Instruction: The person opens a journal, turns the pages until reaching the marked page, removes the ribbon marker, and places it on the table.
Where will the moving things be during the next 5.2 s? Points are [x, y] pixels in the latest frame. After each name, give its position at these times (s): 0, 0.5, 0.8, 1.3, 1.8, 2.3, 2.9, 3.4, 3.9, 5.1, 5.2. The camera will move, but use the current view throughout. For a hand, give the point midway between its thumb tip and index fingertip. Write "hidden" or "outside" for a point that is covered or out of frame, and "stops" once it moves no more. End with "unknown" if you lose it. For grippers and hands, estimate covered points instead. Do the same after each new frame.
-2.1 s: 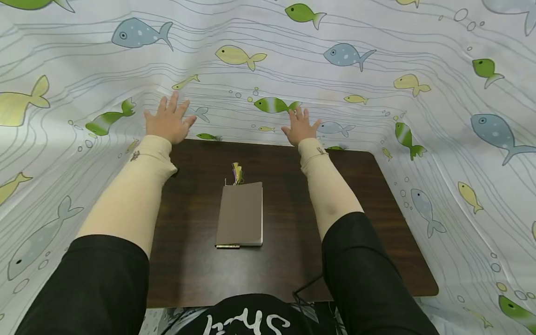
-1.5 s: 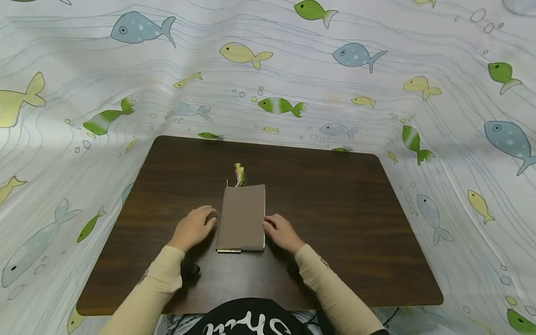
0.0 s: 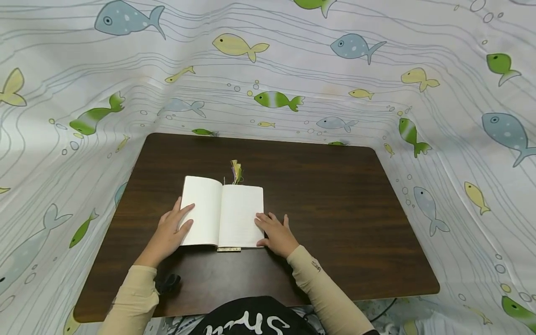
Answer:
right hand: [251, 233] [249, 233] [248, 235] [247, 210] [212, 226] [201, 240] [243, 230] [250, 230] [248, 228] [228, 221] [220, 226]

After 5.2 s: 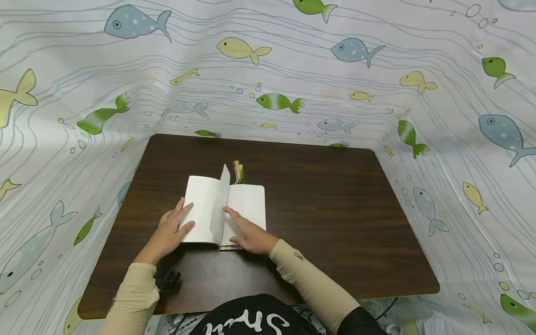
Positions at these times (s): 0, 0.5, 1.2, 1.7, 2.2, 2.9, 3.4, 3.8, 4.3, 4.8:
right hand: [223, 225] [214, 237] [244, 229] [251, 228] [249, 227] [244, 211] [212, 233] [205, 241] [234, 214] [235, 212]

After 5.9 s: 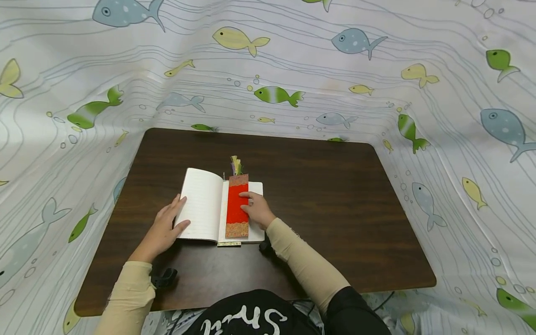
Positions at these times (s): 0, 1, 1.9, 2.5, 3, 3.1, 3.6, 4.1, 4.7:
red ribbon bookmark with purple tassel: [238, 206] [277, 196] [324, 196] [348, 196] [350, 196] stops
right hand: [234, 202] [274, 191] [322, 192] [348, 192] [352, 193] [352, 193] [351, 192] [329, 182] [301, 177]

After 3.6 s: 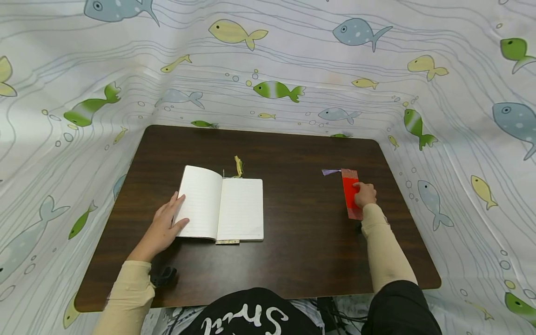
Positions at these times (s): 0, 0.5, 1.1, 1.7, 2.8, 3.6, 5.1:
right hand: [353, 191] [331, 180] [302, 175] [262, 192] [243, 215] [244, 190] [243, 223]

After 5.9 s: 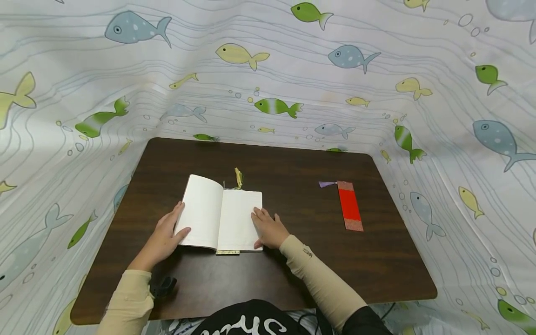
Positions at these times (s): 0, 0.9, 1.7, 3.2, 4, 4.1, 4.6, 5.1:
right hand: [247, 232] [246, 226] [241, 218] [233, 237] unknown

